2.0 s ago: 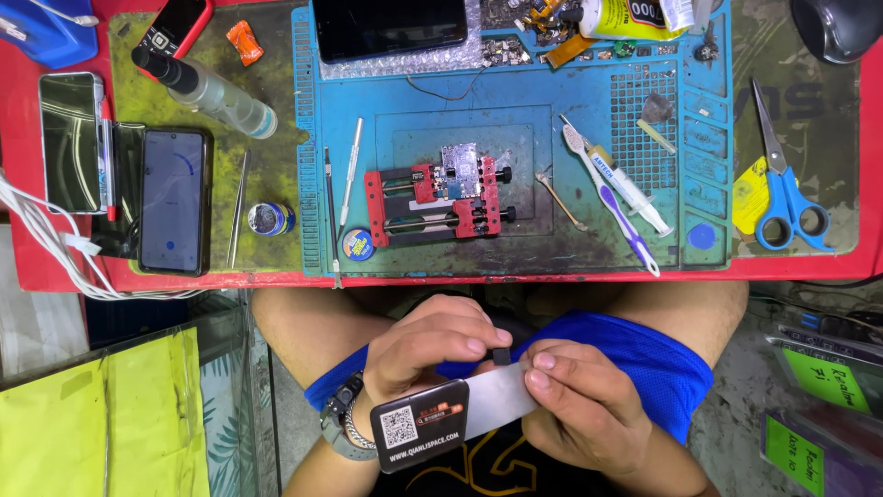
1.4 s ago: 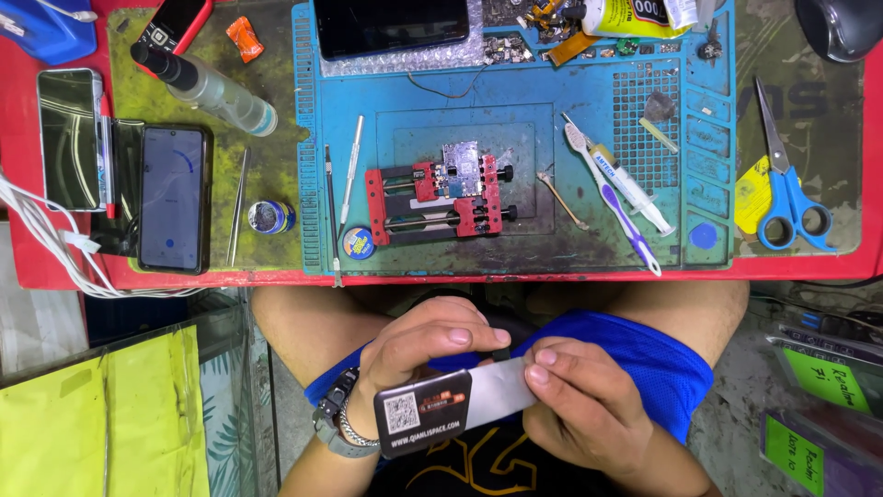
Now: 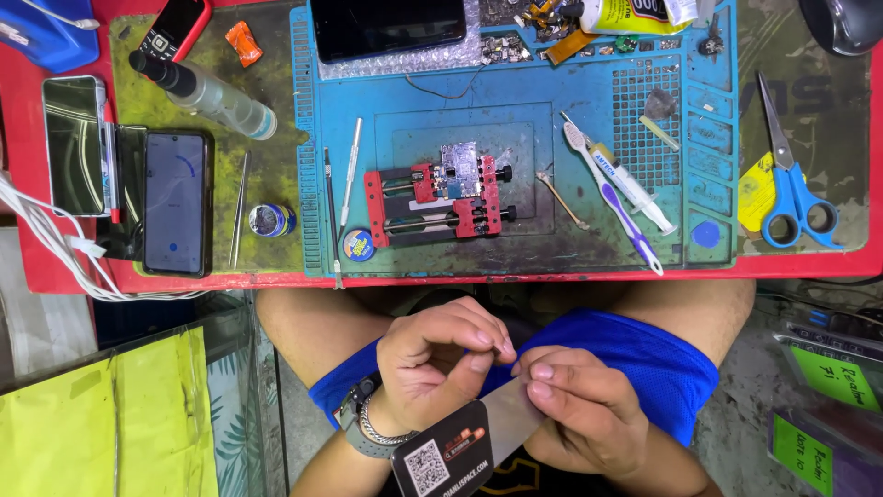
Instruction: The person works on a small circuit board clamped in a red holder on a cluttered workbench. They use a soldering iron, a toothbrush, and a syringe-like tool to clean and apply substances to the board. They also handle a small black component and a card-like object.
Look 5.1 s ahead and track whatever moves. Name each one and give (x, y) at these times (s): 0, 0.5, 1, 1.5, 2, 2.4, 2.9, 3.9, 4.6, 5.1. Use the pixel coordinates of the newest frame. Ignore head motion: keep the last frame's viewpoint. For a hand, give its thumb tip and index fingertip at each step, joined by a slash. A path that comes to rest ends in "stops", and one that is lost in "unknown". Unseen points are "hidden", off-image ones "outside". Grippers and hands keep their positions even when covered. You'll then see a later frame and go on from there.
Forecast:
thin metal pry card with black label: (477, 438) (474, 427) (469, 422) (463, 394) (472, 386) (457, 404) (458, 399) (459, 389) (465, 350) (520, 359)
left hand: (486, 351)/(488, 345) (498, 358)/(492, 348) (505, 372)/(503, 364) (480, 383)/(497, 358) (489, 364)/(492, 357) (485, 380)/(495, 352) (483, 377)/(499, 354) (479, 372)/(493, 353) (494, 356)/(496, 332) (476, 356)/(474, 329)
right hand: (521, 412)/(539, 386) (529, 399)/(549, 375) (534, 383)/(548, 379) (533, 369)/(541, 361) (533, 369)/(539, 356) (528, 381)/(538, 367) (529, 380)/(537, 369) (520, 384)/(534, 365) (531, 347)/(541, 339) (539, 359)/(557, 350)

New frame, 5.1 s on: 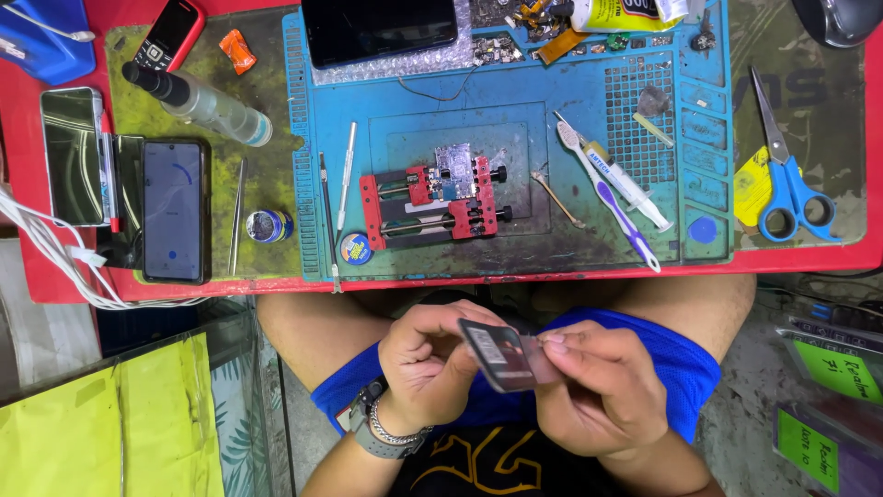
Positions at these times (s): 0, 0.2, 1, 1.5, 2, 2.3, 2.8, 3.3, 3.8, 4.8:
thin metal pry card with black label: (516, 358) (463, 420) (446, 411) (452, 396) (455, 382) (462, 388) (453, 415) (453, 410) (454, 408) (751, 221)
left hand: (471, 355)/(469, 328) (491, 350)/(482, 344) (465, 398)/(488, 364) (471, 383)/(492, 362) (470, 389)/(485, 364) (476, 385)/(486, 365) (511, 354)/(491, 342) (492, 353)/(496, 345) (499, 359)/(498, 343) (468, 317)/(462, 310)
right hand: (535, 357)/(553, 347) (527, 388)/(536, 372) (527, 379)/(528, 374) (521, 377)/(534, 366) (521, 370)/(533, 356) (524, 372)/(537, 359) (525, 387)/(534, 380) (522, 379)/(530, 374) (529, 369)/(537, 376) (728, 263)/(738, 272)

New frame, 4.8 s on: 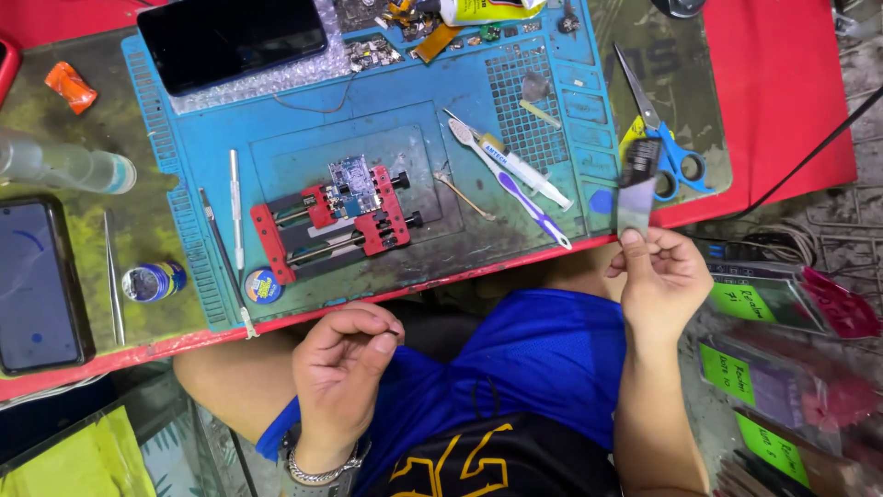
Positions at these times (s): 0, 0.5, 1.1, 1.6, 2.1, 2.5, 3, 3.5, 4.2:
thin metal pry card with black label: (636, 189) (624, 198) (663, 225) (507, 269) (472, 288) (461, 330) (595, 143) stops
left hand: (389, 337)/(382, 331) (409, 337)/(405, 333) (418, 348)/(412, 338) (427, 360)/(422, 347) (442, 371)/(428, 356) (445, 378)/(431, 362) (423, 358)/(423, 354) (437, 360)/(429, 353) (440, 360)/(432, 339)
right hand: (629, 229)/(638, 235) (622, 241)/(631, 252) (644, 275)/(658, 283) (520, 337)/(525, 328) (493, 363)/(504, 346) (489, 333)/(492, 320) (615, 186)/(642, 166) (461, 354)/(460, 336) (457, 351)/(454, 340)

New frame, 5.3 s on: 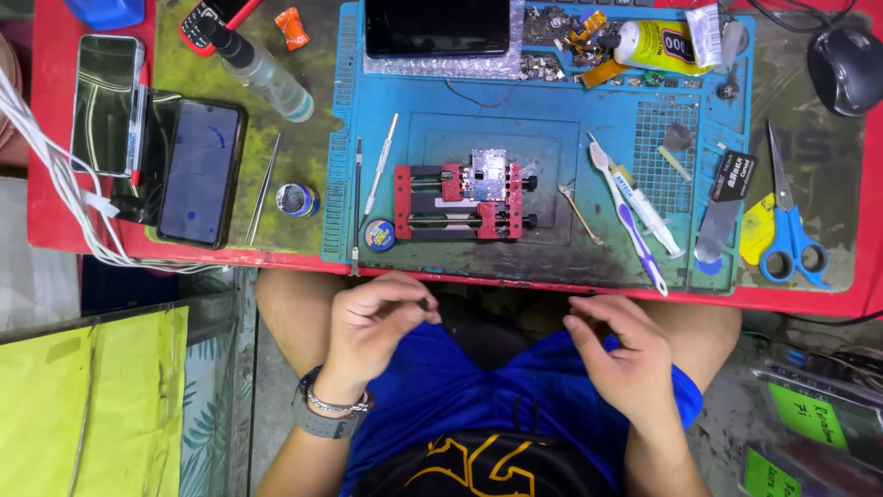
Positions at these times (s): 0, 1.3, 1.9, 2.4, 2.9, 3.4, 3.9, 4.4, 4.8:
small black component: (425, 306) (373, 277) (320, 285) (487, 264) (515, 266) (510, 262) (500, 254) (494, 288) (447, 281)
clear spray bottle with black nozzle: (265, 76) (265, 76) (351, 153) (514, 330) (534, 334) (526, 319) (518, 315) (521, 321) (510, 309)
left hand: (424, 309)/(425, 297) (366, 284)/(371, 268) (312, 296)/(316, 272) (478, 273)/(487, 252) (506, 273)/(516, 257) (502, 270)/(511, 252) (491, 265)/(499, 244) (494, 292)/(500, 275) (482, 290)/(493, 269)
right hand: (571, 318)/(572, 302) (567, 190)/(579, 173) (336, 135)/(340, 27) (484, 339)/(496, 266) (520, 333)/(530, 269) (503, 315)/(522, 261) (493, 313)/(514, 251) (500, 339)/(512, 281) (491, 327)/(496, 272)

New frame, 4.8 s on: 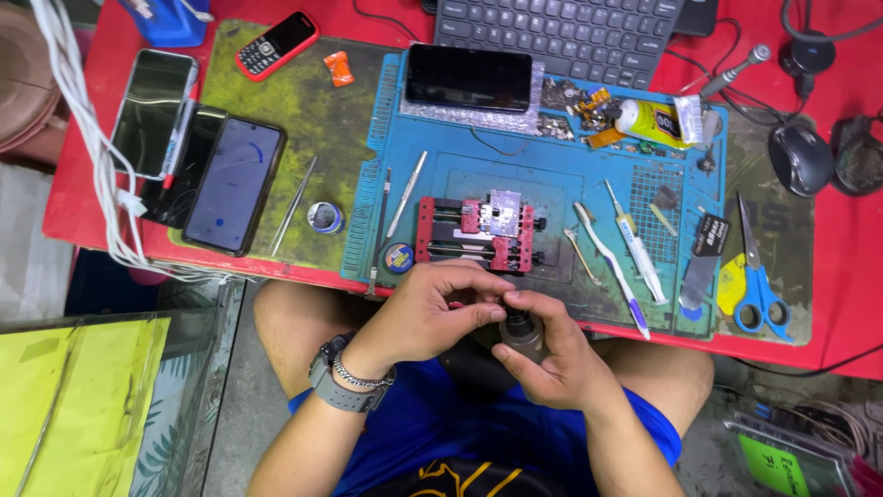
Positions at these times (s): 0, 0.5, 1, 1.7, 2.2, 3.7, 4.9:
small black component: (471, 302) (424, 295) (424, 305) (468, 314) (501, 320) hidden (484, 290)
clear spray bottle with black nozzle: (520, 335) (346, 104) (322, 94) stops
white and purple toothbrush: (614, 269) (614, 269) (614, 269) (596, 269) (618, 270) (535, 334) (524, 353)
left hand: (504, 312)/(515, 293) (429, 301)/(433, 283) (423, 308)/(430, 294) (507, 298)/(507, 294) (508, 331)/(496, 308) (499, 292)/(509, 287) (476, 288)/(488, 294)
right hand: (504, 351)/(513, 298) (330, 116)/(330, 11) (333, 137)/(337, 58) (591, 288)/(597, 281) (623, 287)/(626, 275) (536, 353)/(533, 339) (528, 370)/(524, 356)

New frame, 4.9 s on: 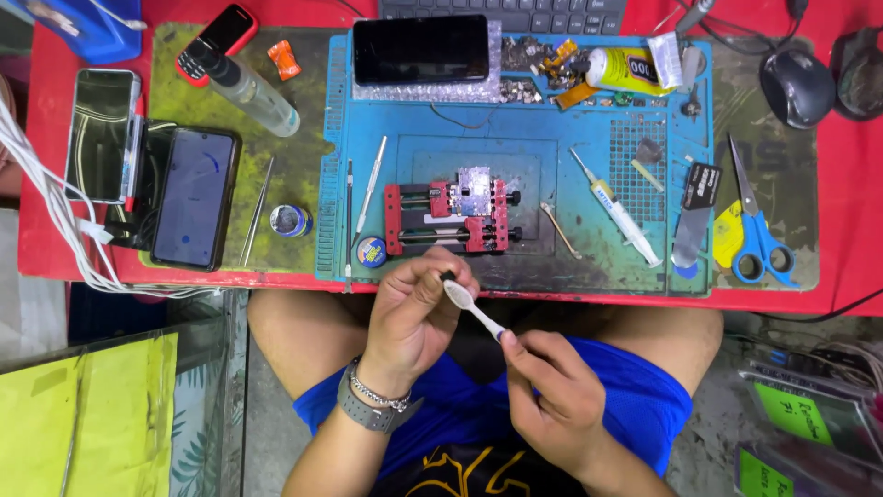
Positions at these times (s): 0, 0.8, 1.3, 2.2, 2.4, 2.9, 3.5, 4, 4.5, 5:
white and purple toothbrush: (502, 335) (513, 348) (514, 336) (500, 346) (499, 349) (494, 347) (488, 344) (490, 344) (575, 273) (594, 233)
left hand: (439, 276)/(452, 281) (460, 306)/(459, 287) (456, 305)/(465, 279) (458, 317)/(460, 295) (455, 320)/(453, 301) (450, 317)/(448, 299) (436, 299)/(438, 275) (441, 304)/(445, 282) (427, 298)/(430, 271) (419, 303)/(425, 287)
right hand: (508, 352)/(501, 339) (515, 363)/(516, 347) (516, 351)/(514, 338) (504, 362)/(501, 346) (504, 366)/(499, 347) (497, 364)/(491, 345) (493, 365)/(487, 344) (494, 364)/(490, 343) (581, 295)/(573, 276) (616, 226)/(626, 203)

